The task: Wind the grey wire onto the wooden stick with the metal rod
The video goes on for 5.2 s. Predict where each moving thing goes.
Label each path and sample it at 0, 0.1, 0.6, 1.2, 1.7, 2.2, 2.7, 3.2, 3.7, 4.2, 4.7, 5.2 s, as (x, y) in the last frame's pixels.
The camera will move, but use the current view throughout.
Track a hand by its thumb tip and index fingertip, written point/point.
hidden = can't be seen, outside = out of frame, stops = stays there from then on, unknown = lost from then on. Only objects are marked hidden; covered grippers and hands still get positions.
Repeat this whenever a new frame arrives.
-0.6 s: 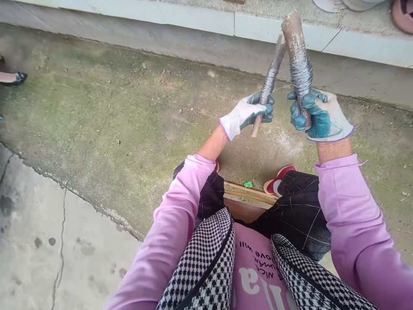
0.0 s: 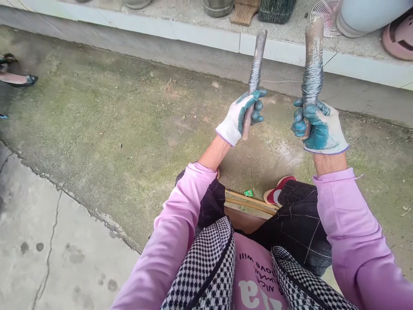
thick wooden stick wound with grey wire: (312, 79) (323, 75) (361, 67) (361, 69) (392, 77) (393, 79) (397, 85) (300, 90) (252, 121) (236, 152) (234, 166) (226, 140)
thin rod wound with grey wire: (254, 83) (256, 82) (263, 91) (236, 82) (239, 82) (231, 86) (238, 100) (282, 131) (275, 139) (268, 147) (270, 168) hidden
left hand: (257, 91)/(261, 93) (258, 93)/(263, 95) (270, 105)/(260, 102) (244, 73)/(244, 94) (249, 83)/(243, 95) (237, 77)/(241, 90) (216, 92)/(227, 89) (264, 101)/(264, 106) (262, 114)/(255, 116) (245, 151)/(245, 150) (226, 170)/(230, 161) (230, 151)/(228, 147)
right hand: (297, 109)/(296, 105) (305, 106)/(303, 102) (332, 94)/(332, 93) (334, 88)/(334, 93) (367, 81)/(365, 91) (376, 81)/(368, 94) (383, 79)/(375, 94) (286, 109)/(296, 109) (264, 134)/(260, 129) (243, 163)/(242, 164) (248, 151)/(248, 152) (240, 155)/(236, 157)

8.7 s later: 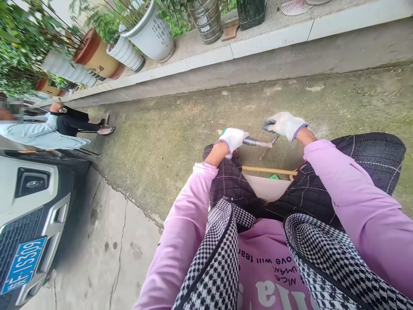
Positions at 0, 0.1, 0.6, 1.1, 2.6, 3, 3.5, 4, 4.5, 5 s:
thick wooden stick wound with grey wire: (247, 140) (246, 139) (242, 118) (246, 135) (232, 105) (229, 109) (238, 115) (245, 121) (248, 120) (233, 115)
thin rod wound with grey wire: (272, 144) (274, 144) (262, 146) (273, 142) (257, 159) stops
left hand: (241, 145)/(243, 142) (239, 143)/(242, 140) (244, 129)/(247, 126) (238, 133)/(242, 135) (251, 105)/(250, 105) (245, 118)/(244, 113) (245, 128)/(247, 122) (242, 132)/(246, 125) (242, 128)/(247, 122) (234, 125)/(235, 119)
right hand: (265, 128)/(262, 130) (262, 129)/(259, 131) (252, 130)/(249, 132) (260, 127)/(258, 130) unknown

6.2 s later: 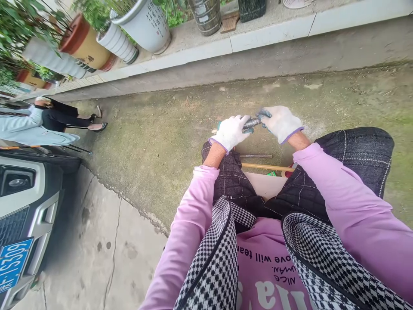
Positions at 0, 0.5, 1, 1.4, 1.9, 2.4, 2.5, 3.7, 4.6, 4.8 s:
thick wooden stick wound with grey wire: (248, 124) (236, 115) (247, 141) (242, 113) (242, 114) (245, 133) (243, 128) hidden hidden (251, 140)
left hand: (247, 131)/(248, 120) (240, 121)/(239, 113) (248, 147)/(245, 145) (248, 123)/(243, 115) (247, 124)/(244, 119) (243, 140)/(243, 133) (243, 134)/(243, 127) unknown
right hand: (252, 118)/(254, 119) (258, 123)/(255, 125) (258, 125)/(258, 126) (253, 123)/(251, 125) (253, 129)/(257, 128) (254, 130)/(254, 133) (253, 130)/(252, 133) (259, 131)/(259, 131) (254, 134)/(259, 134) (261, 135)/(261, 136)

